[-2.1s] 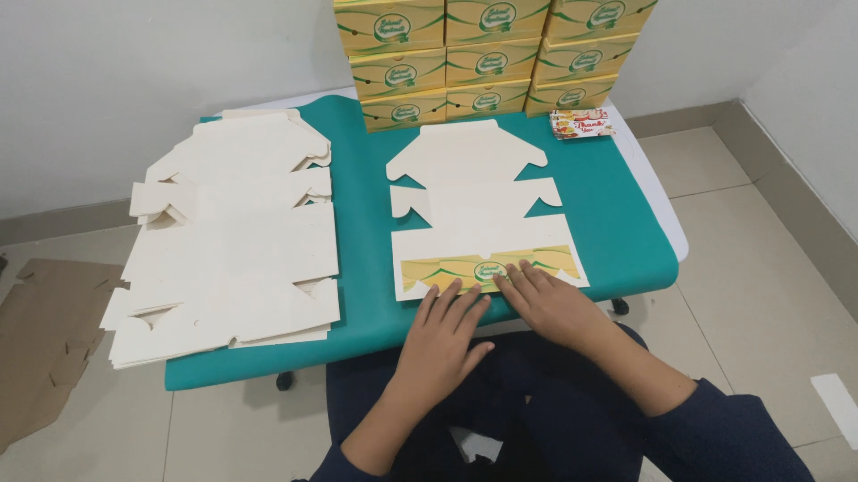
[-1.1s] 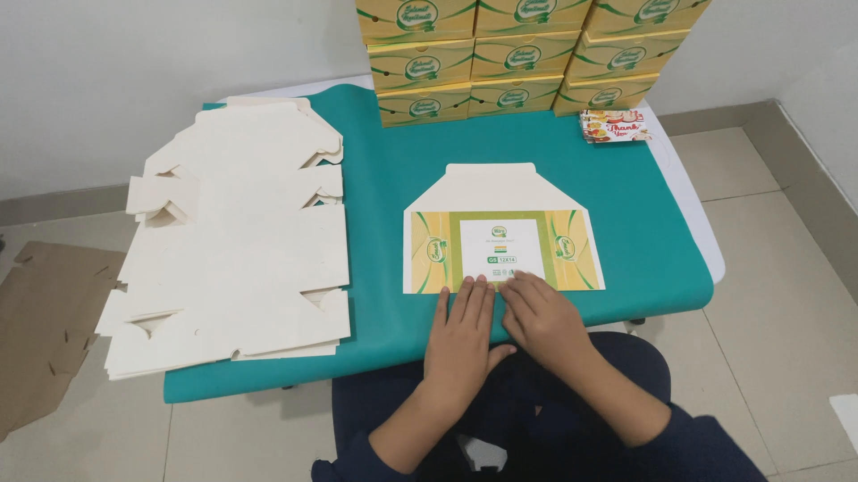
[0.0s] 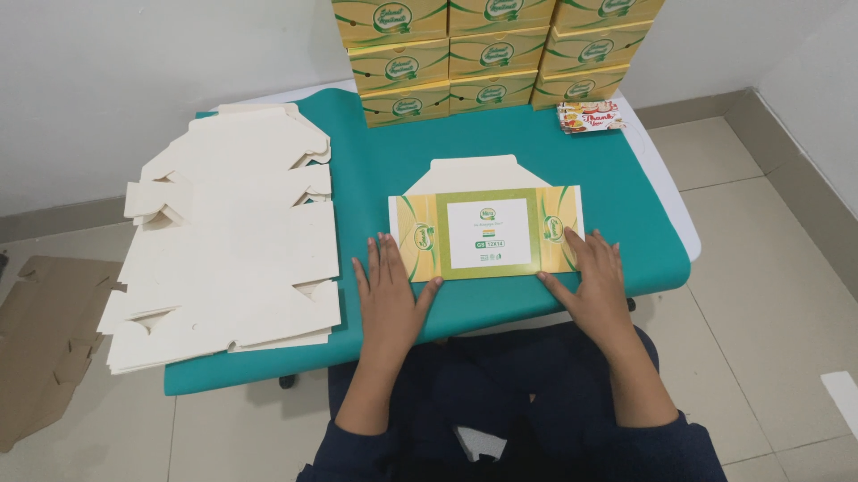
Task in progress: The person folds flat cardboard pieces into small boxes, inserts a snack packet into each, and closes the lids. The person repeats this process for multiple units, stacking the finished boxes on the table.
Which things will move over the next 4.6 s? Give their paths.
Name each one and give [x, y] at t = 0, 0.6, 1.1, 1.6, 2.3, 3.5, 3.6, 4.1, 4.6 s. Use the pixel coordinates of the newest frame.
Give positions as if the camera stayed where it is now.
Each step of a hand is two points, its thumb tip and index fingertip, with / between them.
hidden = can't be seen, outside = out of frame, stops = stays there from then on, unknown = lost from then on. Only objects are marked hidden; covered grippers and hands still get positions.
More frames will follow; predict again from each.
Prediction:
yellow and white foldable cardboard box: [485, 225] [506, 224] [489, 192] [488, 200] [489, 199] [555, 214] [535, 223] [504, 227] [501, 229]
left hand: [443, 277]/[391, 238] [443, 268]/[415, 223] [480, 279]/[467, 252] [502, 303]/[469, 270] [480, 293]/[469, 271] [436, 305]/[442, 300] [414, 298]/[426, 292] [389, 285]/[389, 278] [407, 300]/[407, 279]
right hand: [539, 273]/[568, 230] [595, 249]/[617, 222] [514, 266]/[508, 249] [546, 260]/[540, 257] [552, 260]/[545, 256] [535, 279]/[511, 267] [515, 294]/[488, 280] [463, 311]/[464, 286] [420, 301]/[414, 277]

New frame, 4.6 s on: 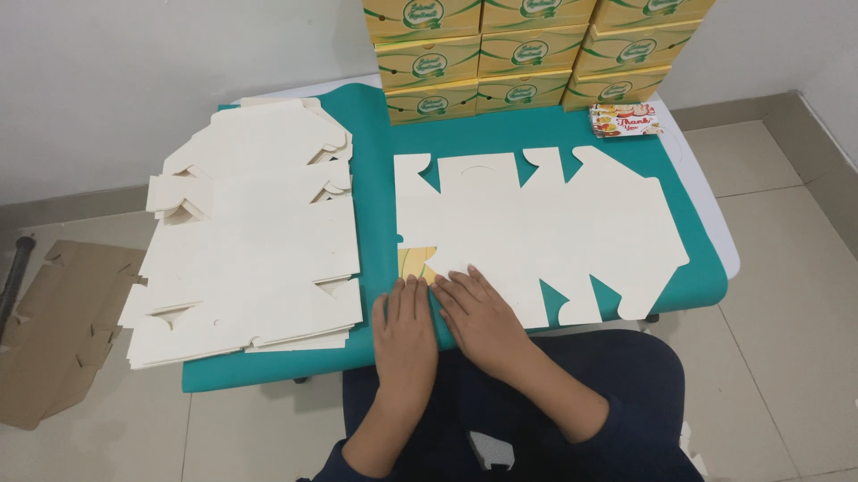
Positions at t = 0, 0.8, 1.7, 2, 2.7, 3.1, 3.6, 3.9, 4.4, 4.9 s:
yellow and white foldable cardboard box: [526, 238] [531, 235] [530, 229] [531, 228] [533, 229] [538, 228] [543, 228] [511, 223] stops
left hand: [424, 308]/[425, 286] [435, 308]/[439, 277] [439, 308]/[447, 283] [439, 312]/[446, 284] [442, 310]/[448, 283] [480, 320]/[463, 276] [542, 322]/[533, 276] [541, 330]/[517, 280] [550, 323]/[520, 274] [546, 336]/[520, 278]
right hand: [438, 310]/[432, 284] [472, 348]/[454, 290] [455, 293]/[452, 285] [503, 281]/[497, 279] [470, 305]/[460, 291] [491, 330]/[488, 291] [506, 341]/[495, 300] [572, 306]/[567, 283] [546, 272]/[544, 265] [541, 292]/[544, 270]

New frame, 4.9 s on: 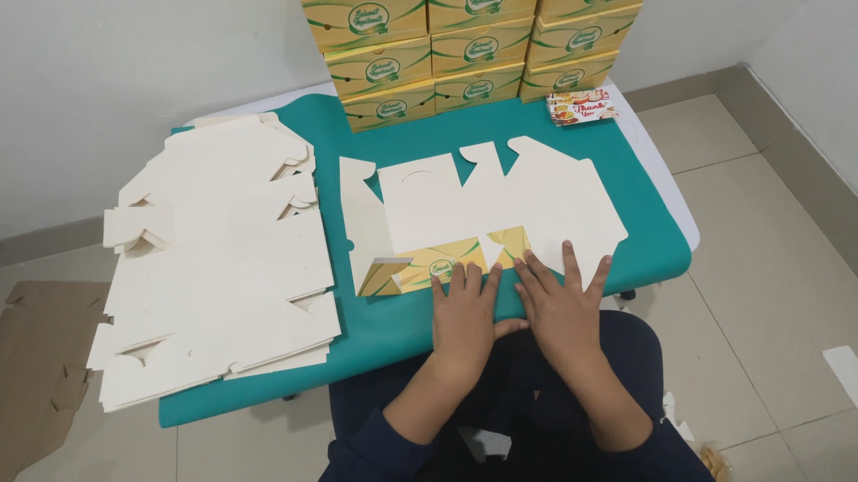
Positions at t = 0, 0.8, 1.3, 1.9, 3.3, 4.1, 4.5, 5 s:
yellow and white foldable cardboard box: [480, 221] [480, 222] [472, 215] [473, 221] [506, 232] [485, 211] stops
left hand: [526, 326]/[496, 271] [526, 337]/[497, 269] [525, 340]/[497, 268] [527, 341]/[497, 269] [509, 352]/[476, 282] [464, 341]/[464, 335] stops
right hand: [516, 284]/[517, 262] [599, 301]/[588, 258] [573, 236]/[580, 237] [559, 258]/[560, 257] [533, 373]/[529, 368] [474, 338]/[483, 339] [481, 340]/[475, 334] [535, 321]/[530, 316]

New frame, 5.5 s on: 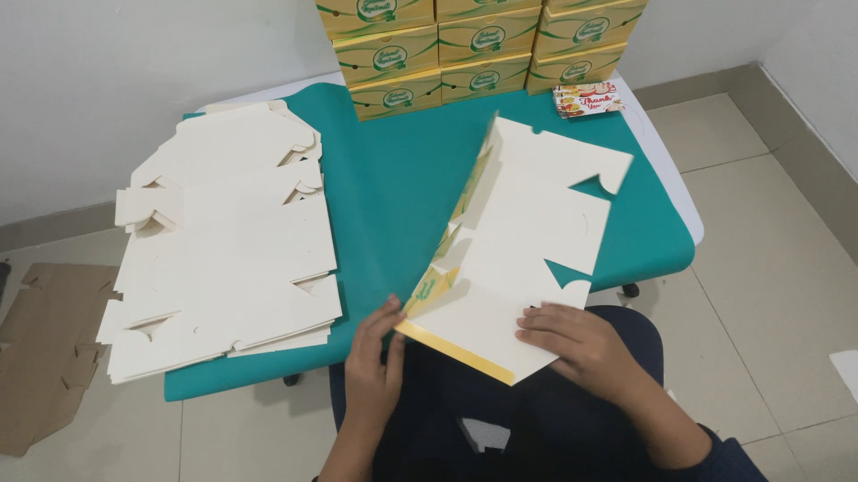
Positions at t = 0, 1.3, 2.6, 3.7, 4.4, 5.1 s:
yellow and white foldable cardboard box: [516, 248] [516, 217] [517, 208] [519, 211] [523, 205] [515, 209]
left hand: [399, 335]/[404, 314] [405, 290]/[394, 253] [495, 306]/[466, 256] [507, 317]/[472, 257] [508, 318]/[471, 258] [549, 317]/[512, 255]
right hand: [537, 345]/[519, 333] [406, 275]/[402, 266] [489, 312]/[483, 254] [502, 266]/[494, 253] [552, 216]/[568, 196] [545, 237]/[546, 225]

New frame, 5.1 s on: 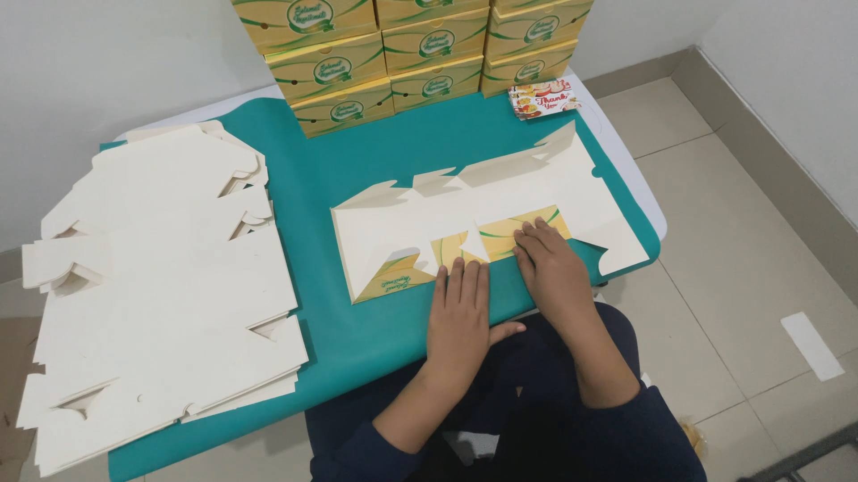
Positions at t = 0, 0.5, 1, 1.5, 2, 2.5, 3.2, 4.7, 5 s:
yellow and white foldable cardboard box: [483, 221] [482, 220] [483, 218] [477, 218] [468, 218] [475, 217] [442, 180] stops
left hand: [527, 330]/[484, 269] [525, 333]/[491, 266] [529, 328]/[488, 267] [528, 332]/[486, 267] [529, 333]/[486, 268] [508, 300]/[478, 271] [507, 216]/[517, 200] [511, 212]/[515, 202] [519, 206]/[516, 200]
right hand: [516, 247]/[516, 234] [509, 278]/[493, 257] [550, 253]/[544, 244] [626, 261]/[614, 241] [593, 221]/[603, 204] [608, 235]/[625, 223] [539, 203]/[539, 175] [547, 200]/[539, 188] [535, 207]/[525, 195]

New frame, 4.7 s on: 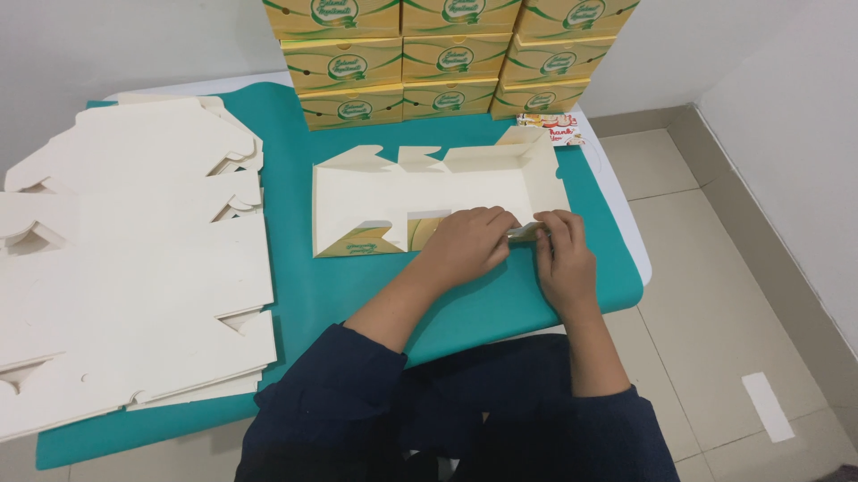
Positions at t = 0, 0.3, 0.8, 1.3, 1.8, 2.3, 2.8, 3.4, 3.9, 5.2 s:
yellow and white foldable cardboard box: [440, 197] [436, 194] [440, 194] [442, 186] [452, 175] [456, 178] [464, 176] [475, 169] [477, 159] [528, 165]
left hand: [506, 236]/[511, 227] [514, 232]/[512, 225] [436, 248]/[423, 208] [450, 223]/[451, 208] [492, 214]/[506, 208] [505, 226]/[519, 216] [494, 243]/[498, 242] [461, 185]/[472, 173] [444, 240]/[456, 230] [468, 223]/[465, 223]
right hand: [543, 230]/[537, 217] [529, 235]/[522, 222] [530, 234]/[523, 218] [528, 233]/[522, 213] [528, 234]/[523, 215] [528, 236]/[524, 220] [582, 238]/[587, 208] [539, 252]/[528, 221] [493, 234]/[485, 214] [502, 223]/[501, 209]

